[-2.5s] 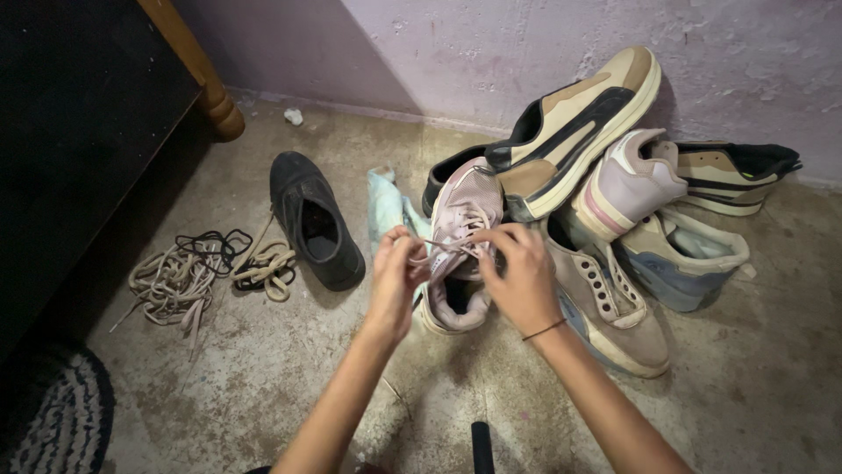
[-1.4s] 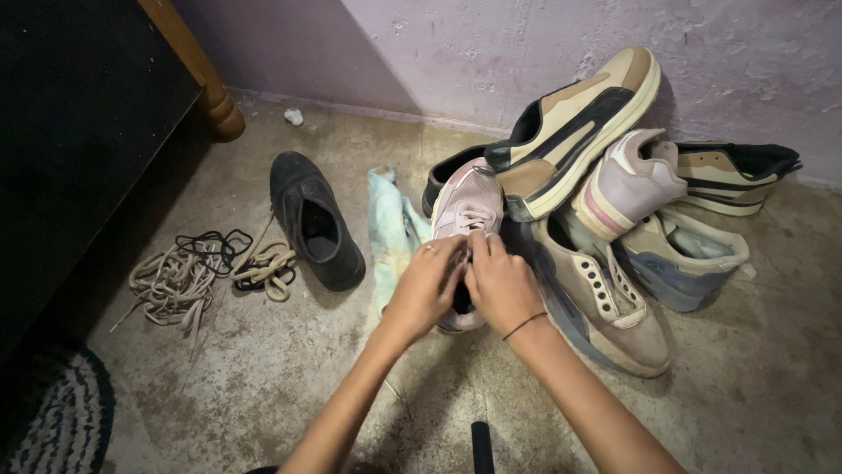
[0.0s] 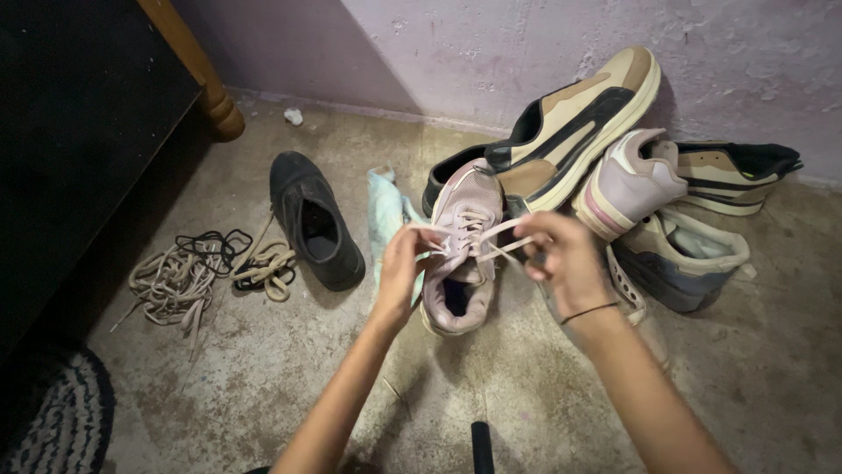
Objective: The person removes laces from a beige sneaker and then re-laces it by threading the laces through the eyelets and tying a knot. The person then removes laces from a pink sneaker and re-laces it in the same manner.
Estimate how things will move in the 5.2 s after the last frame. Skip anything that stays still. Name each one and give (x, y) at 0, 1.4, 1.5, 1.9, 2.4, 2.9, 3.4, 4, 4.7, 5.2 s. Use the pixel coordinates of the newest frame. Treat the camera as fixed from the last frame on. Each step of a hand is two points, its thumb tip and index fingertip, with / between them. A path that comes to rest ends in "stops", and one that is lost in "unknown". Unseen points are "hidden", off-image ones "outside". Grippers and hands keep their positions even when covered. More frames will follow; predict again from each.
pale pink shoelace: (471, 240) (471, 224) (471, 225) (469, 226) (470, 223) (467, 222) (469, 230) (470, 223) stops
left hand: (413, 228)/(430, 240) (450, 275)/(458, 243) (450, 271)/(455, 238) (455, 265)/(451, 251) (457, 270)/(451, 253) (455, 267)/(451, 257) (460, 262)/(453, 258) (454, 263)/(452, 248) (457, 266)/(450, 248) (461, 262)/(454, 253)
right hand: (528, 222)/(530, 236) (464, 285)/(460, 235) (463, 282)/(458, 234) (468, 250)/(469, 242) (475, 252)/(467, 240) (481, 245)/(480, 231) (473, 233)/(481, 227) (472, 251)/(469, 244) (472, 253)/(460, 237) (474, 247)/(475, 232)

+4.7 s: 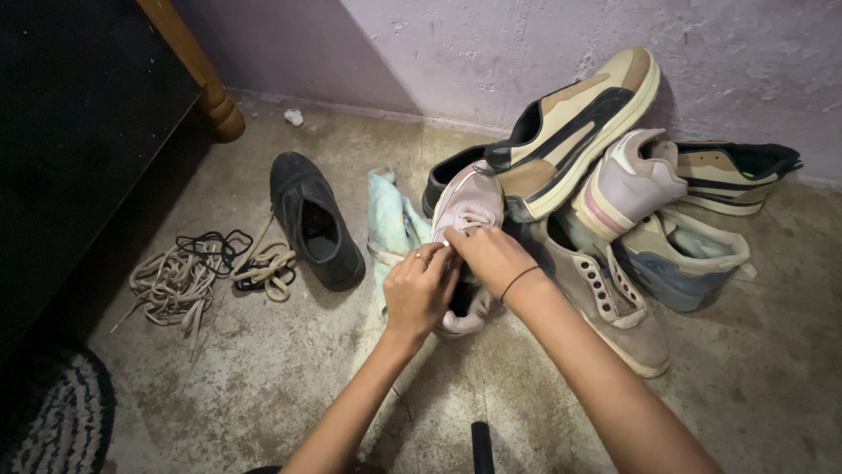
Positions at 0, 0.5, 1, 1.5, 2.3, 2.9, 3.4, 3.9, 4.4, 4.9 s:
left hand: (456, 266)/(449, 249) (460, 263)/(453, 254) (457, 267)/(448, 259) (456, 265)/(450, 258) (456, 269)/(449, 255) (460, 266)/(456, 258) (461, 265)/(456, 259) (454, 265)/(450, 259) (458, 276)/(471, 246) (463, 265)/(466, 242)
right hand: (471, 253)/(459, 238) (473, 248)/(474, 232) (470, 251)/(465, 235) (469, 249)/(471, 234) (470, 255)/(466, 239) (476, 241)/(482, 231) (484, 239)/(484, 238) (463, 262)/(482, 253) (466, 277)/(486, 233) (479, 292)/(499, 247)

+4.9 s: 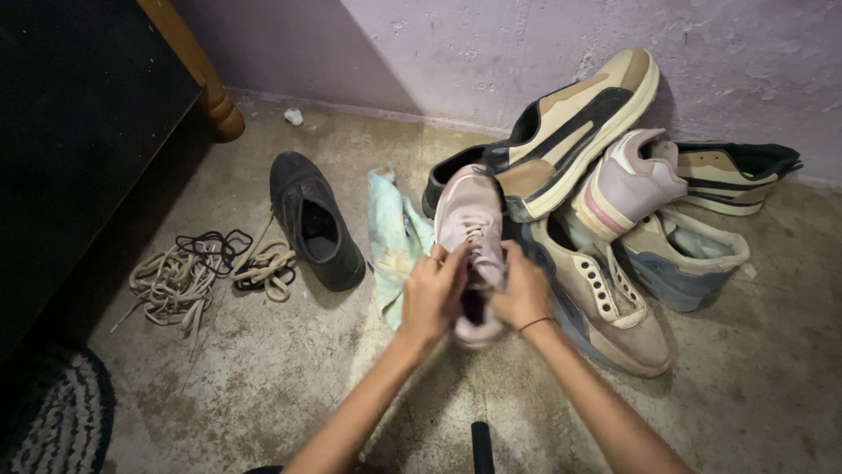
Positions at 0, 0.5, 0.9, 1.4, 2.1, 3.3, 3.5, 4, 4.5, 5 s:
pale pink mesh sneaker: (474, 253) (500, 270) (502, 270) (461, 253) (459, 252) (465, 251) (474, 250) (463, 252) (485, 246) (477, 249)
pale pink shoelace: (475, 238) (487, 271) (484, 262) (448, 252) (450, 254) (457, 254) (468, 250) (452, 253) (483, 245) (468, 248)
left hand: (465, 265)/(467, 242) (505, 303)/(480, 269) (503, 293)/(492, 276) (462, 276)/(454, 263) (460, 284)/(459, 263) (467, 287)/(455, 260) (475, 285)/(474, 268) (460, 265)/(470, 271) (457, 247)/(437, 214) (481, 278)/(477, 269)
right hand: (480, 292)/(501, 247) (525, 278)/(530, 262) (528, 284)/(525, 262) (485, 262)/(476, 238) (477, 246)/(487, 260) (510, 274)/(493, 247) (509, 279)/(501, 249) (490, 286)/(483, 249) (520, 277)/(516, 240) (502, 282)/(498, 242)

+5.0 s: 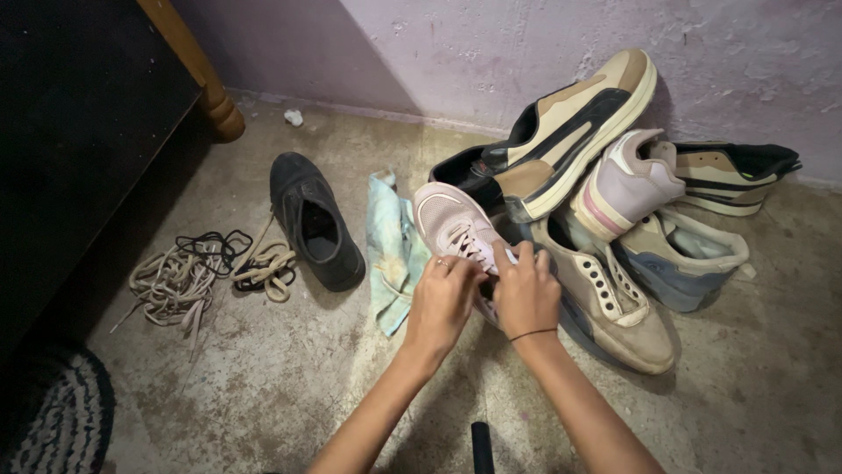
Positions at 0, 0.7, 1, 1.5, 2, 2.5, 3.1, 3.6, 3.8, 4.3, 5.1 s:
pale pink mesh sneaker: (476, 249) (462, 254) (464, 254) (484, 250) (486, 251) (488, 251) (495, 256) (493, 254) (491, 253) stops
pale pink shoelace: (467, 248) (450, 256) (451, 255) (486, 243) (483, 255) (484, 247) (490, 239) (492, 241) (488, 234) (508, 171) (484, 241)
left hand: (480, 278)/(476, 269) (438, 271)/(439, 255) (414, 243)/(410, 243) (495, 256)/(502, 246) (463, 229)/(465, 223) (484, 216)/(471, 211) (501, 211)/(488, 215) (490, 225)/(485, 235) (493, 210)/(486, 216) (519, 157)/(512, 149) (462, 258)/(457, 248)
right hand: (501, 282)/(498, 242) (492, 280)/(483, 248) (497, 277)/(491, 244) (514, 274)/(511, 247) (512, 265)/(508, 239) (517, 265)/(511, 237) (513, 266)/(517, 263) (510, 270)/(517, 264) (511, 268)/(516, 262) (513, 267)/(515, 251) (513, 226)/(514, 237)

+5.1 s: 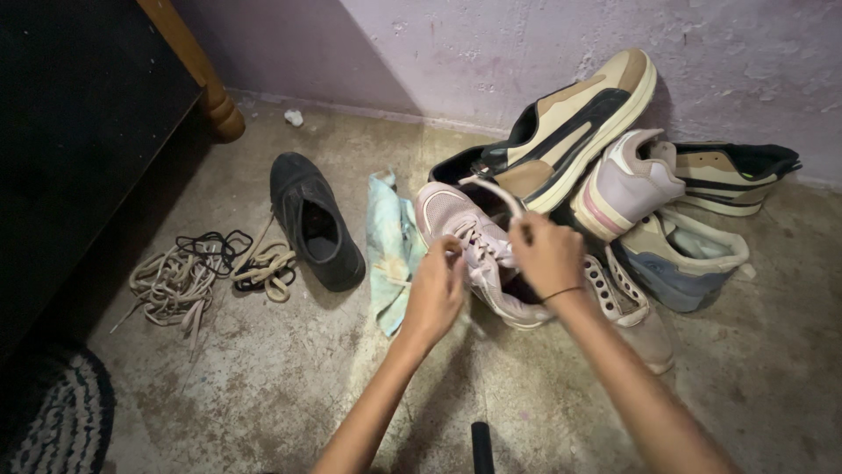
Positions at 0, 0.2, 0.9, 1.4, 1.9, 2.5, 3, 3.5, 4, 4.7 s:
pale pink shoelace: (484, 241) (494, 246) (480, 246) (476, 248) stops
left hand: (462, 258)/(457, 248) (488, 270)/(472, 254) (484, 267)/(476, 255) (463, 253)/(472, 255) (463, 243)/(471, 249) (476, 265)/(479, 256) (446, 239)/(461, 240) (483, 268)/(487, 255) (421, 227)/(439, 238) (474, 262)/(479, 251)
right hand: (514, 226)/(515, 237) (582, 196)/(568, 210) (490, 263)/(499, 258) (493, 274)/(505, 269) (499, 274)/(507, 268) stops

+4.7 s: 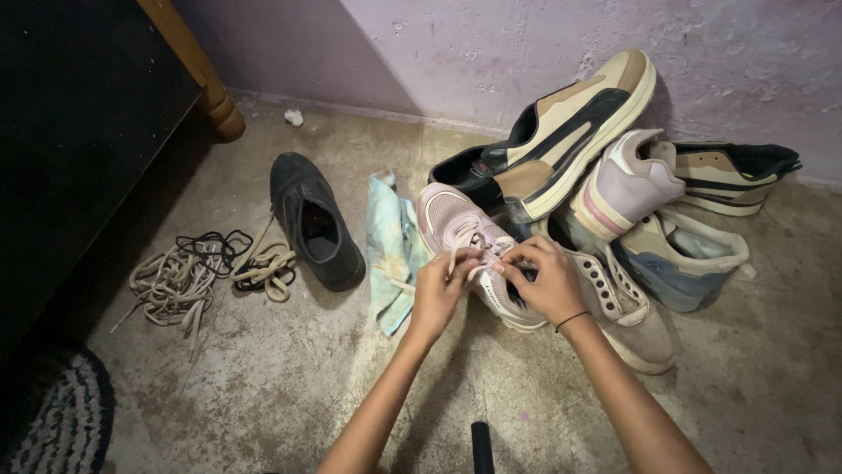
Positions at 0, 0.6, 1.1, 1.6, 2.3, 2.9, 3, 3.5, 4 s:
pale pink mesh sneaker: (487, 255) (487, 256) (487, 255) (487, 256) (481, 257) (475, 264) (471, 266) (478, 266) (470, 266)
pale pink shoelace: (470, 249) (465, 249) (470, 250) (470, 251) (462, 259) (463, 222) (499, 192) (476, 248) (464, 253)
left hand: (473, 262)/(478, 251) (439, 259)/(454, 249) (486, 265)/(487, 252) (462, 273)/(457, 273) (450, 256)/(454, 249) (470, 194)/(473, 170) (500, 197)/(494, 169) (496, 266)/(462, 252) (468, 275)/(459, 272)
right hand: (497, 269)/(508, 264) (500, 267)/(507, 264) (498, 266)/(509, 261) (499, 267)/(508, 264) (495, 273)/(502, 268) (488, 281)/(493, 269) (490, 273)/(496, 273) (512, 273)/(503, 255) (491, 280)/(480, 253)

